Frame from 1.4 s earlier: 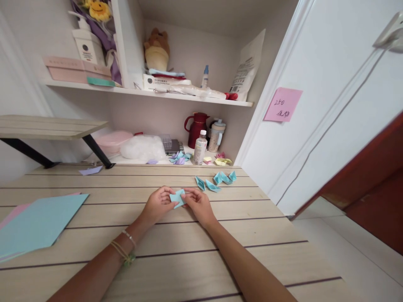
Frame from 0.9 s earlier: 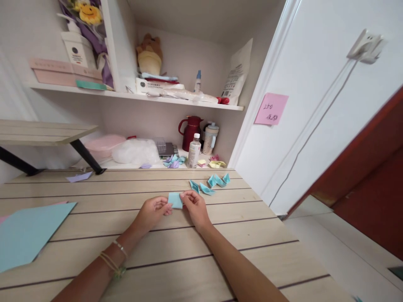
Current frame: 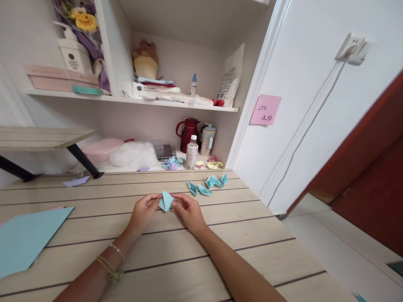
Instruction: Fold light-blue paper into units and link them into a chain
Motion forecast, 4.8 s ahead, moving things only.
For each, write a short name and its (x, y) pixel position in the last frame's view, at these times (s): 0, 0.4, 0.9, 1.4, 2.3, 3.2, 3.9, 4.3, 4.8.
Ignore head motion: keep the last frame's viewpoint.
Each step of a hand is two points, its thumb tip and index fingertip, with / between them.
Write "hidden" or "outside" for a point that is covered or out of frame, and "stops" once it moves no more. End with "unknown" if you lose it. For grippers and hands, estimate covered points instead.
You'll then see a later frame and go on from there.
light-blue origami boat: (166, 201) (171, 201) (168, 203) (169, 202) (171, 207) (174, 209) (172, 212) (175, 202) (168, 205)
left hand: (162, 200)/(162, 198) (168, 209)/(168, 200) (164, 200)/(163, 203) (166, 202)/(166, 200) (168, 206)/(169, 201) (171, 211)/(172, 205) (170, 207)/(168, 202) (168, 204)/(166, 206) (167, 204)/(162, 208)
right hand: (173, 204)/(172, 196) (178, 200)/(177, 195) (175, 205)/(173, 201) (175, 204)/(174, 200) (177, 200)/(174, 198) (177, 200)/(175, 202) (174, 204)/(174, 195) (174, 204)/(174, 204) (169, 212)/(171, 202)

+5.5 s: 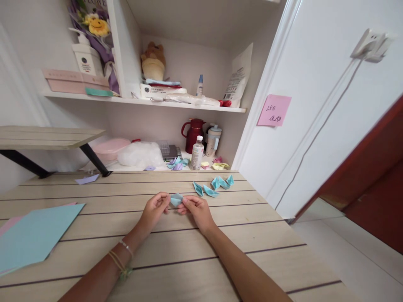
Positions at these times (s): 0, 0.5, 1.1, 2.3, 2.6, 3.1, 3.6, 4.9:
left hand: (172, 199)/(171, 200) (174, 202)/(173, 204) (177, 206)/(176, 201) (175, 203)/(172, 205) (174, 201)/(172, 200) (177, 204)/(178, 201) (179, 211)/(177, 203) (175, 205)/(172, 201)
right hand: (184, 200)/(180, 201) (185, 199)/(181, 200) (183, 202)/(180, 202) (180, 202)/(179, 205) (180, 204)/(180, 208) stops

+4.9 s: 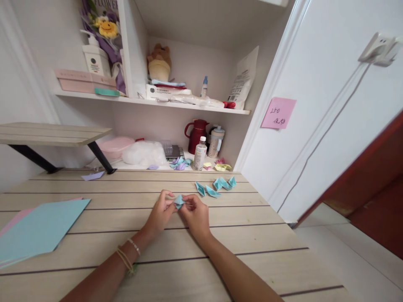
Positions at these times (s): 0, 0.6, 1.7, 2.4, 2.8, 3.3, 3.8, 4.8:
right hand: (183, 205)/(183, 201) (185, 205)/(182, 199) (184, 205)/(180, 204) (182, 208)/(180, 206) (182, 207)/(179, 206) (183, 206)/(178, 205) (186, 202)/(184, 200) (177, 212)/(181, 200)

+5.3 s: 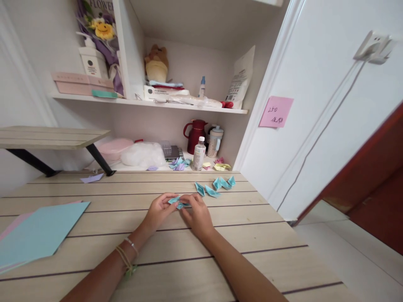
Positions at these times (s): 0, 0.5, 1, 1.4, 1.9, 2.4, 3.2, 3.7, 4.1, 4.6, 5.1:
left hand: (179, 204)/(178, 196) (179, 204)/(175, 192) (178, 207)/(175, 194) (180, 210)/(178, 199) (177, 210)/(177, 205) (179, 209)/(178, 200) (179, 204)/(177, 202) (177, 203)/(177, 203) (171, 196)/(171, 194) (174, 200)/(175, 197) (178, 206)/(177, 200)
right hand: (185, 209)/(180, 200) (183, 206)/(185, 195) (183, 207)/(182, 200) (184, 208)/(182, 200) (181, 206)/(182, 201) (181, 209)/(183, 201) (183, 203)/(182, 203) (182, 204)/(181, 203) (186, 202)/(184, 199) (188, 201)/(188, 197) (186, 203)/(182, 203)

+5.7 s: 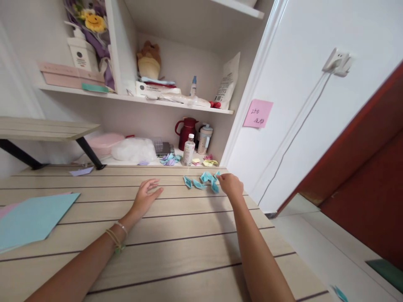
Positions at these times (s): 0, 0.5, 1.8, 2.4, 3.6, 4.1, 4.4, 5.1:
light-blue paper sheet: (35, 217) (35, 217) (162, 180) (169, 182) (173, 191) (173, 207) (172, 213) (174, 215)
right hand: (216, 172)/(220, 182) (103, 209)/(103, 201) (179, 181)/(183, 181) (195, 184)/(193, 176) (187, 190)/(194, 177) (179, 199)/(186, 180) (174, 223)/(170, 199) (173, 222)/(170, 200)

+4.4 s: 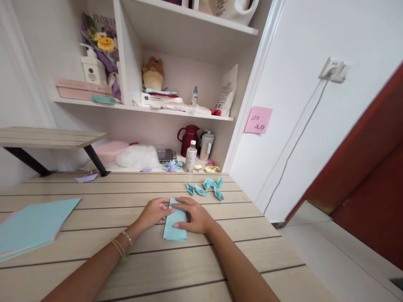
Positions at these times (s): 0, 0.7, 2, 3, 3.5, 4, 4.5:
left hand: (174, 210)/(173, 202) (166, 222)/(170, 203) stops

